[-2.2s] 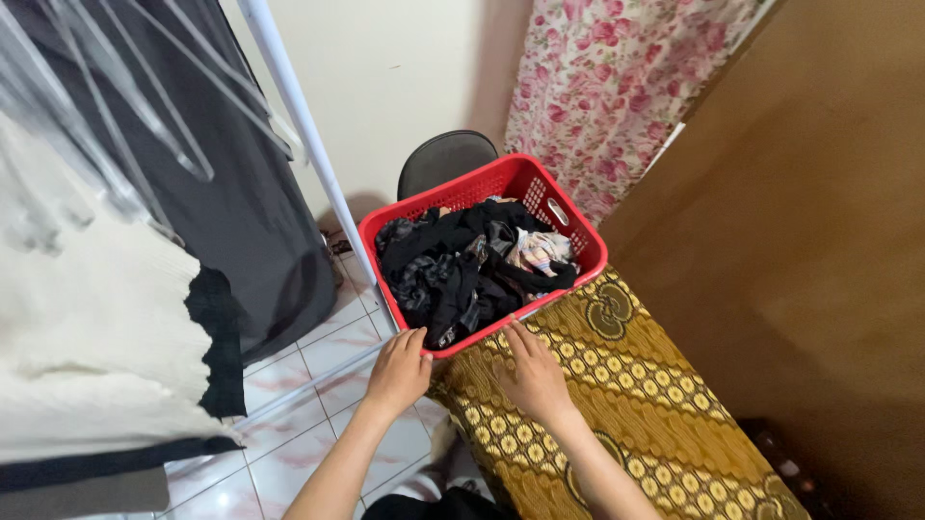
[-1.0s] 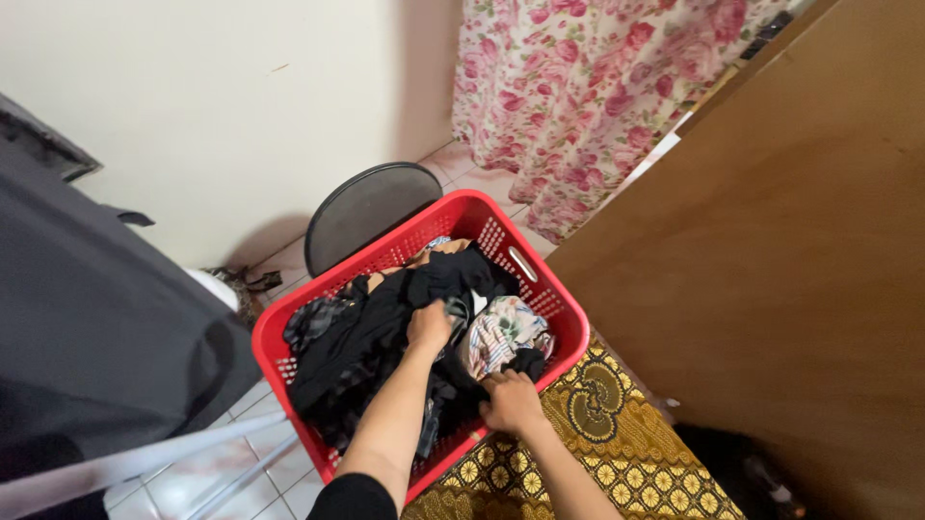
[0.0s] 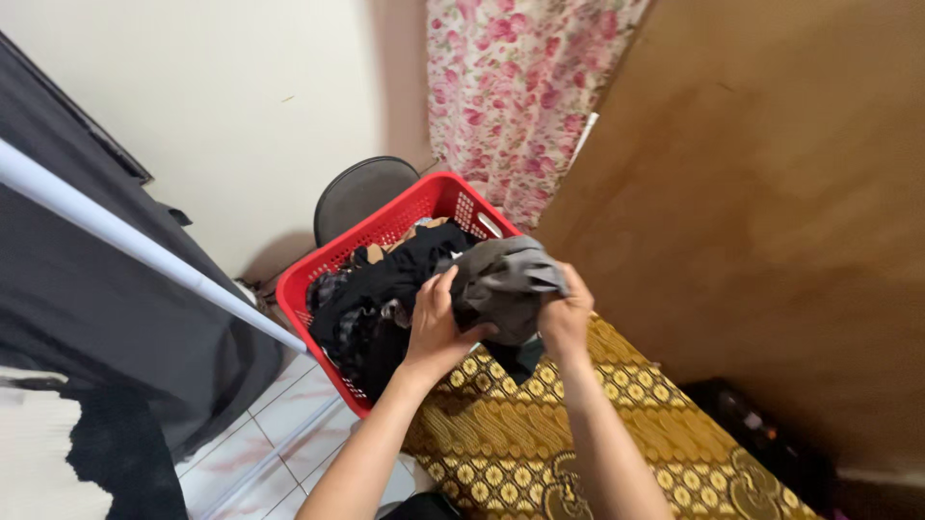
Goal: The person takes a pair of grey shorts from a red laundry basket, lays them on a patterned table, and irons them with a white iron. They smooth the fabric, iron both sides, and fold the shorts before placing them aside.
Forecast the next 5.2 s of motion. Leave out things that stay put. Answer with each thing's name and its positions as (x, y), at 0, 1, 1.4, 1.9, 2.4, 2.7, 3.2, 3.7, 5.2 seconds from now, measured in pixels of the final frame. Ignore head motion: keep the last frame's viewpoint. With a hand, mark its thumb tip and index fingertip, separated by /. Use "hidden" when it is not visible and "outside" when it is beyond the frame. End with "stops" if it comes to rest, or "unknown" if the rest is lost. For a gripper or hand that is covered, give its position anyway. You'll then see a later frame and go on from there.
grey cargo shorts: (506, 289) outside outside outside outside outside outside outside outside
long black garment: (513, 358) (490, 375) stops
left hand: (491, 326)/(454, 270) (614, 468)/(623, 448) (679, 496)/(665, 447) outside outside/(548, 500) (585, 417)/(597, 403) (656, 399)/(680, 407) (479, 510)/(491, 504) (647, 426)/(607, 430)
right hand: (541, 280)/(534, 265) outside outside outside outside outside outside outside (758, 518)/(786, 516)

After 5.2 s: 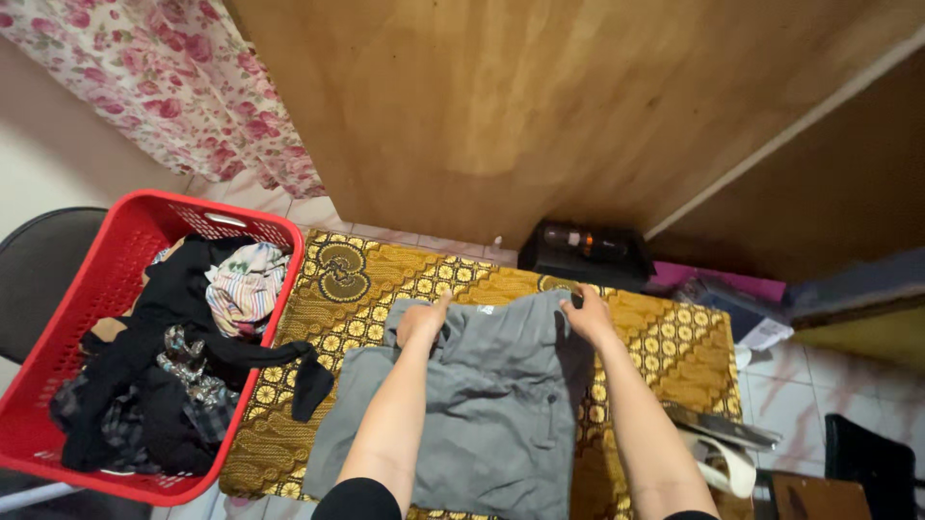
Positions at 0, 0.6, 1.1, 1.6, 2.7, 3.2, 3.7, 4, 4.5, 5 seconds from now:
grey cargo shorts: (470, 404) (462, 379) (474, 377) (466, 376) (469, 381) (477, 391) (475, 386) (466, 380) (466, 369) (466, 369)
left hand: (448, 296)/(428, 319) (365, 318)/(375, 307) (397, 270)/(393, 283) (343, 311)/(347, 307) (357, 437)/(329, 420) (346, 459)/(334, 466) (344, 479)/(335, 488) (326, 469)/(303, 468) (301, 395)/(286, 380) (258, 368)/(264, 333)
right hand: (560, 302)/(579, 284) (563, 295)/(560, 286) (592, 305)/(597, 310) (595, 311)/(590, 308) (560, 450)/(569, 463) (586, 487)/(588, 492) (580, 503)/(589, 514) (558, 497)/(582, 480) (357, 422)/(360, 390) (300, 363)/(304, 331)

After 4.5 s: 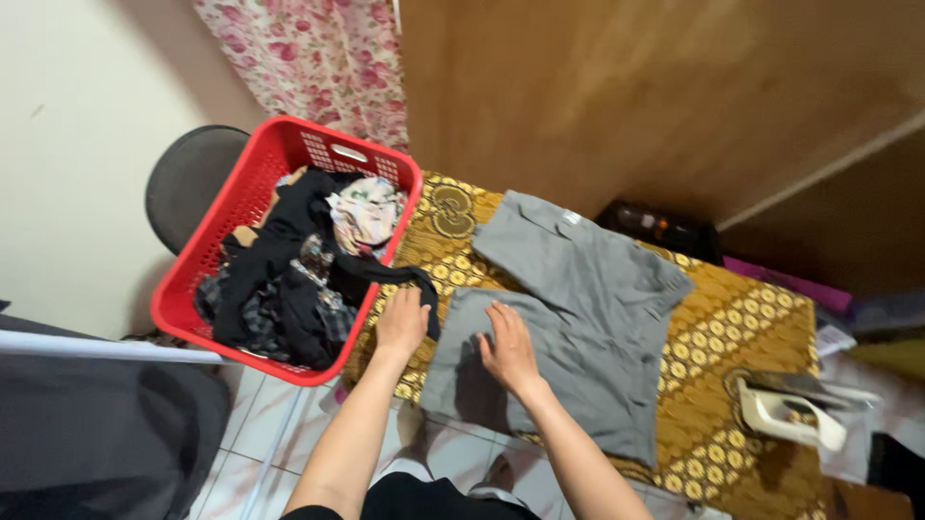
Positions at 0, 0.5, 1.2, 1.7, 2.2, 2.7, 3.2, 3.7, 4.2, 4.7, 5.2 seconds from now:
grey cargo shorts: (564, 325) (564, 325) (564, 325) (567, 335) (576, 332) (583, 329) (576, 336) (560, 339) (564, 337) (568, 339) (569, 348)
long black garment: (393, 276) (385, 260) (365, 264) stops
left hand: (429, 308)/(418, 292) (386, 282)/(394, 253) (382, 291)/(376, 281) (462, 364)/(435, 354) (458, 370)/(449, 377) (463, 379)/(443, 368) (462, 360)/(439, 346) (492, 266)/(477, 258) (490, 267)/(476, 277) (508, 244)/(486, 243) (521, 207)/(517, 207)
right hand: (481, 337)/(490, 308) (419, 286)/(425, 259) (429, 289)/(432, 269) (620, 405)/(632, 399) (665, 434)/(671, 446) (677, 445)/(683, 455) (668, 408)/(676, 408) (648, 341)/(664, 345) (673, 345)/(678, 355) (679, 315)/(694, 322) (702, 288)/(706, 289)

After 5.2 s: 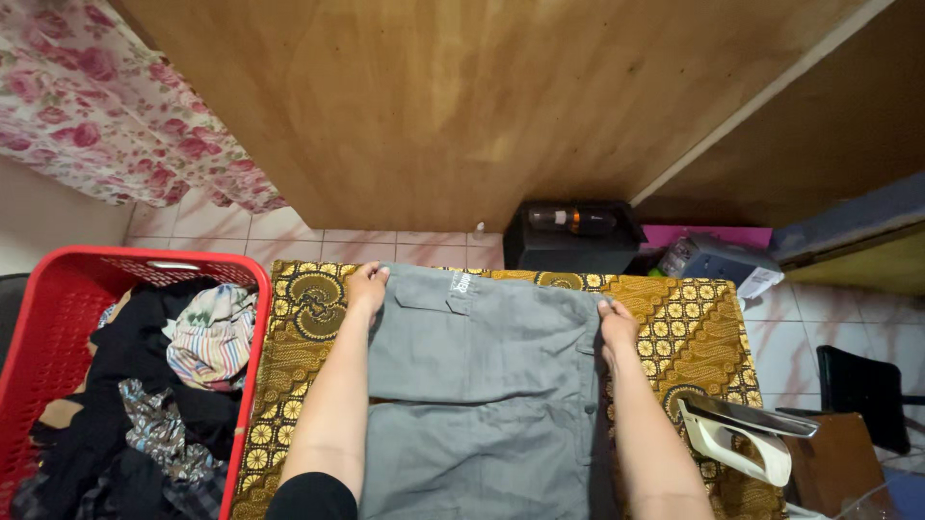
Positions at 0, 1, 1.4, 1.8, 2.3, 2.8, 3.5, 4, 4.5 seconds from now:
left hand: (389, 266)/(386, 264) (425, 324)/(401, 285) (428, 297)/(402, 261) (460, 375)/(435, 332) (462, 477)/(435, 435) (467, 497)/(436, 456) (376, 468)/(348, 479) (461, 425)/(454, 409) (492, 375)/(466, 369)
right hand: (598, 297)/(603, 293) (512, 335)/(535, 298) (540, 323)/(569, 291) (583, 375)/(605, 354) (590, 432)/(598, 431) (596, 456)/(612, 464) (563, 461)/(582, 420) (550, 449)/(574, 406) (551, 445)/(572, 404)

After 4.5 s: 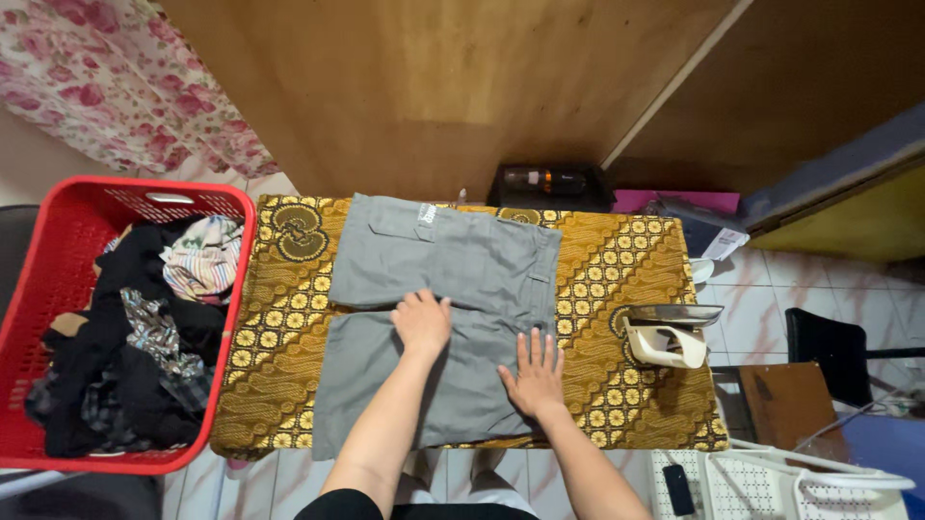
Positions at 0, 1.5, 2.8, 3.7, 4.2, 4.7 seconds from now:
grey cargo shorts: (445, 318) (439, 323) (426, 318) (438, 321) (445, 323) (445, 317)
left hand: (446, 302)/(423, 299) (359, 337)/(349, 318) (351, 324)/(352, 301) (416, 342)/(412, 330) (419, 314)/(418, 294) (398, 384)/(380, 344)
right hand: (501, 368)/(523, 333) (493, 369)/(519, 333) (408, 321)/(407, 314) (474, 377)/(492, 340) (488, 373)/(513, 338) (489, 388)/(513, 349)

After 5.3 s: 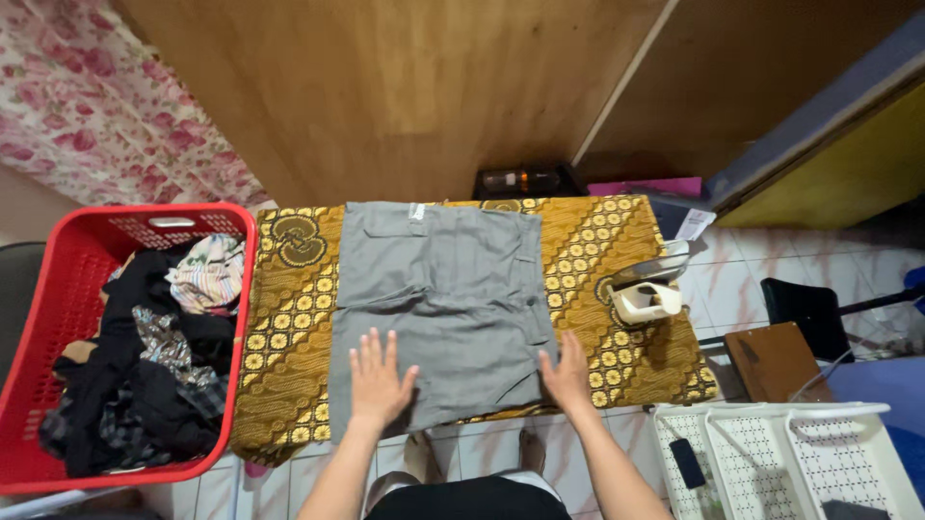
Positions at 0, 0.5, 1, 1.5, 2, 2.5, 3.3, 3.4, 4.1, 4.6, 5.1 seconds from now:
white iron: (647, 292) (647, 280) (644, 272) (552, 356) (551, 359) (543, 363) (482, 346) (488, 343) (490, 337) (461, 337) (445, 348)
left hand: (414, 366)/(387, 331) (533, 392)/(530, 375) (552, 420)/(557, 389) (480, 393)/(465, 371) (483, 402)/(457, 370) (470, 398)/(451, 364) (446, 399)/(412, 361) (447, 401)/(412, 361) (448, 407)/(414, 365) (423, 399)/(400, 366) (370, 418)/(327, 372)
right hand: (540, 349)/(566, 325) (632, 309)/(668, 297) (636, 295)/(647, 277) (547, 344)/(548, 324) (544, 342)/(555, 330) (542, 353)/(545, 335) (479, 349)/(469, 327) (489, 348)/(478, 325) (482, 335)/(478, 309) (456, 334)/(450, 311) (450, 345)/(440, 322)

